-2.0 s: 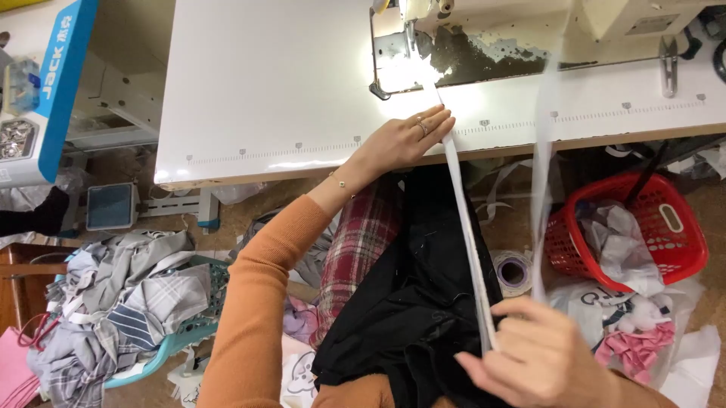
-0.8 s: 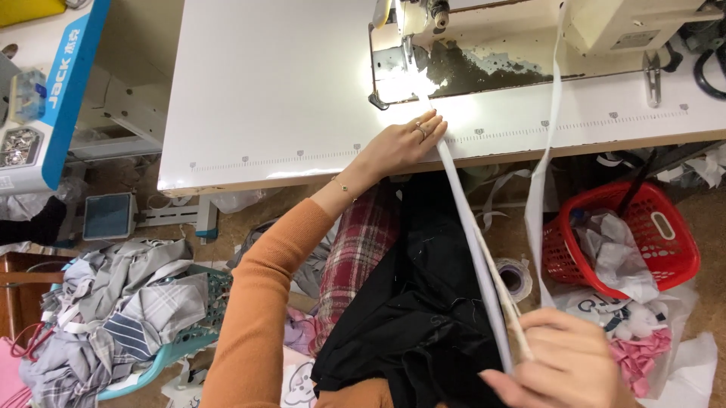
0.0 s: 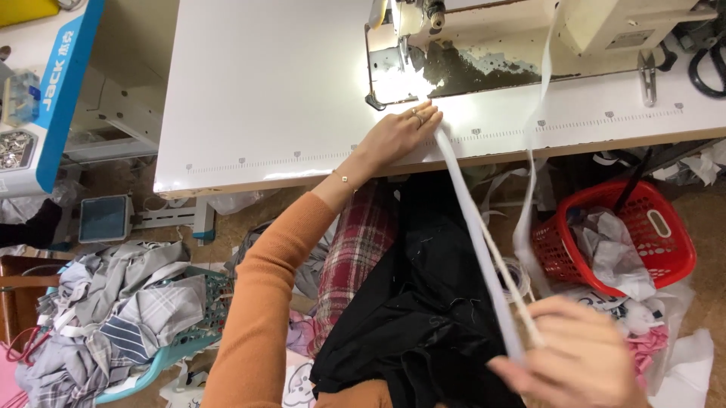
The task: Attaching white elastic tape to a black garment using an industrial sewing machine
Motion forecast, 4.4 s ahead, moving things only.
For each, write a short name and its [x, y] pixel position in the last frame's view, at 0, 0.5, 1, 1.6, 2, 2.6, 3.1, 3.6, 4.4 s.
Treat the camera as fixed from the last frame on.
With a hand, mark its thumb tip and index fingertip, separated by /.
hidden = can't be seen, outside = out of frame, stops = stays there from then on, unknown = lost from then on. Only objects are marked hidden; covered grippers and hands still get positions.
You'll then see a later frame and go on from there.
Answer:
white fabric tape: [473, 227] [455, 221] [453, 220] [454, 218] [456, 222] [448, 221] [483, 226] [450, 216] [453, 226]
thin white cord: [508, 281] [474, 295] [469, 289] [476, 287] [474, 290] [469, 289] [527, 279] [471, 281] [477, 278]
left hand: [413, 127]/[440, 113] [423, 137]/[444, 127] [427, 139]/[447, 130] [410, 129]/[440, 116] [424, 137]/[445, 128] [415, 135]/[439, 122] [419, 131]/[441, 120] [412, 129]/[440, 116] [414, 145]/[441, 132]
right hand: [483, 360]/[525, 370] [448, 379]/[513, 385] [444, 364]/[491, 376] [452, 362]/[500, 379] [451, 366]/[494, 377] [451, 366]/[496, 373] [520, 390]/[561, 384] [446, 353]/[495, 367] [456, 349]/[506, 368]

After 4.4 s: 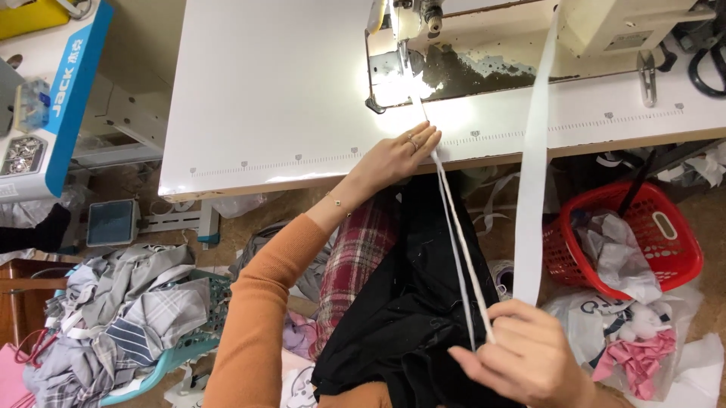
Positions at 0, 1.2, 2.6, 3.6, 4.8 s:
white fabric tape: [450, 227] [537, 171] [478, 224] [517, 178] [459, 230]
thin white cord: [474, 278] [588, 296] [520, 283] [526, 238] [486, 298]
left hand: [412, 147]/[439, 134] [407, 102]/[421, 101] [413, 133]/[439, 120] [405, 106]/[425, 106] [426, 145]/[440, 134]
right hand: [451, 348]/[501, 367] [639, 226]/[621, 206] [503, 369]/[557, 396] [583, 244]/[625, 255] [468, 374]/[523, 389]

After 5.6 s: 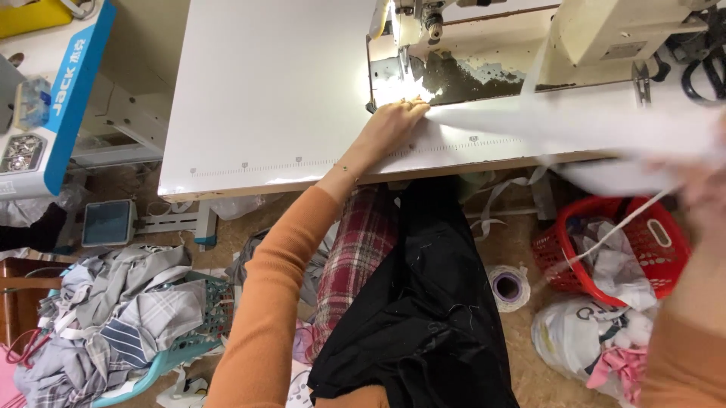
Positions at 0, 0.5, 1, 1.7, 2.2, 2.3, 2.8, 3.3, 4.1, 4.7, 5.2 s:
white fabric tape: [556, 125] [448, 210] [473, 220] [451, 214] [452, 222] [456, 221] [456, 220] [444, 215] [468, 201] [457, 217] [457, 219]
thin white cord: [613, 231] [467, 264] [511, 270] [483, 281] [475, 285] [478, 282] [486, 275] [463, 285] [504, 228] [489, 266] [492, 272]
left hand: [412, 116]/[425, 112] [408, 134]/[438, 119] [421, 140]/[443, 128] [400, 110]/[428, 103] [413, 141]/[439, 131] [415, 141]/[440, 131] [411, 138]/[436, 125] [412, 135]/[440, 125] [407, 119]/[432, 110] [413, 135]/[437, 125] [412, 130]/[434, 121]

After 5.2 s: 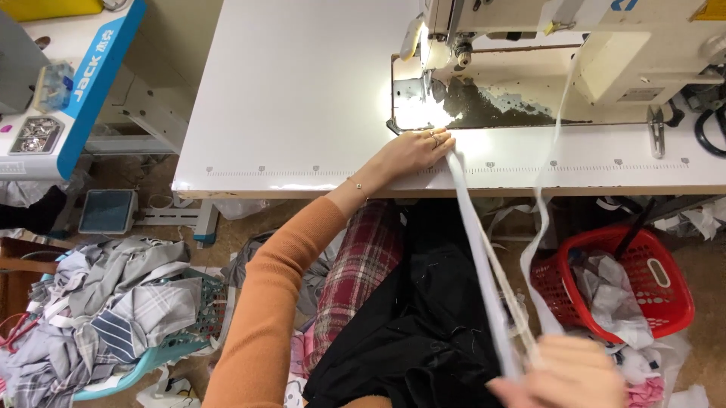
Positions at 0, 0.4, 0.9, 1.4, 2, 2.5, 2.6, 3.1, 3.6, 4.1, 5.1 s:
white fabric tape: [474, 238] [474, 239] [481, 237] [475, 230] [467, 241] [474, 239] [472, 237] [467, 219] [555, 150] [472, 228] [520, 174]
thin white cord: [507, 295] [506, 298] [517, 293] [504, 292] [487, 307] [505, 298] [504, 299] [487, 250] [596, 263] [491, 277] [549, 260]
left hand: [431, 146]/[454, 140] [427, 148]/[456, 141] [427, 148]/[454, 141] [424, 130]/[452, 125] [431, 149]/[457, 138] [432, 150]/[457, 140] [433, 150]/[452, 143] [420, 132]/[455, 124] [428, 124]/[440, 126] [429, 142]/[458, 135] [427, 114]/[450, 107]
right hand: [481, 376]/[532, 393] [467, 389]/[522, 399] [502, 368]/[527, 378] [486, 370]/[524, 386] [456, 389]/[516, 401] [475, 377]/[529, 395] [480, 369]/[534, 390] [467, 311]/[499, 329] [617, 184]/[630, 200] [462, 336]/[510, 356] [580, 221]/[596, 238]

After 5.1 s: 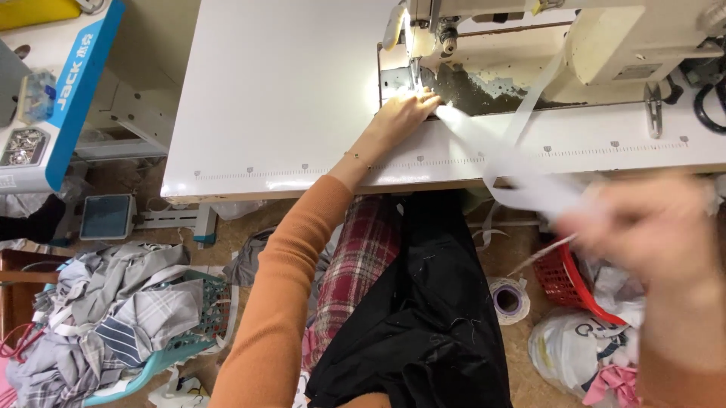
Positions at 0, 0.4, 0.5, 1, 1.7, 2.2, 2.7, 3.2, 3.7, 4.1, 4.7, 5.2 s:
white fabric tape: [510, 164] [457, 210] [450, 212] [451, 200] [477, 159] [511, 154] [460, 216] [520, 221] [453, 219] [451, 220] [489, 200] [459, 227]
thin white cord: [542, 252] [477, 257] [461, 261] [467, 231] [514, 236] [600, 274] [477, 273] [569, 239] [467, 282] [465, 272] [523, 214] [482, 296]
left hand: [415, 105]/[438, 97] [426, 138]/[450, 131] [433, 145]/[454, 139] [429, 135]/[441, 127] [484, 237]/[482, 210] [597, 355]/[652, 322] [432, 146]/[448, 135] [423, 114]/[445, 106] [430, 144]/[449, 136] [427, 150]/[449, 144] [418, 124]/[446, 116] [425, 149]/[447, 140]
right hand: [569, 214]/[586, 230] [448, 304]/[487, 320] [440, 306]/[481, 323] [446, 270]/[478, 284] [476, 190]/[486, 208] [525, 211]/[537, 221] [459, 316]/[507, 340] [557, 328]/[582, 337] [439, 332]/[494, 350] [444, 328]/[488, 342] [513, 276]/[538, 293] [461, 342]/[512, 359]

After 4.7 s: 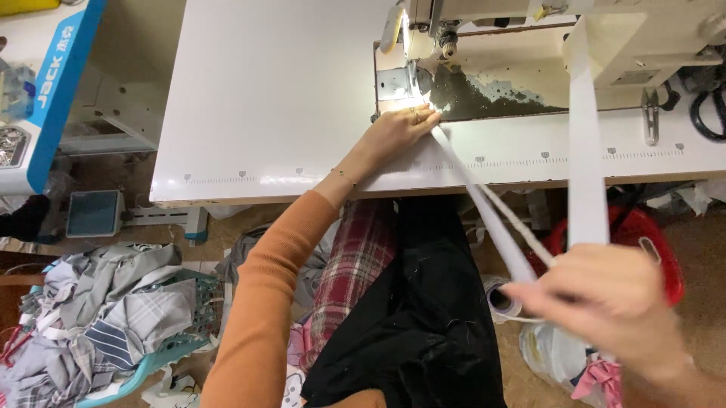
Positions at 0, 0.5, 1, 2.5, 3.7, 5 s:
white fabric tape: [484, 210] [454, 236] [450, 242] [449, 238] [451, 242] [463, 245]
thin white cord: [518, 224] [476, 306] [465, 306] [465, 306] [467, 306] [493, 291]
left hand: [413, 127]/[442, 119] [420, 152]/[442, 144] [419, 151]/[445, 144] [423, 152]/[440, 146] [429, 164]/[448, 157] [415, 146]/[436, 137]
right hand: [510, 294]/[533, 310] [457, 359]/[507, 376] [442, 364]/[483, 382] [439, 374]/[486, 384] [441, 381]/[491, 394] [459, 377]/[504, 390]

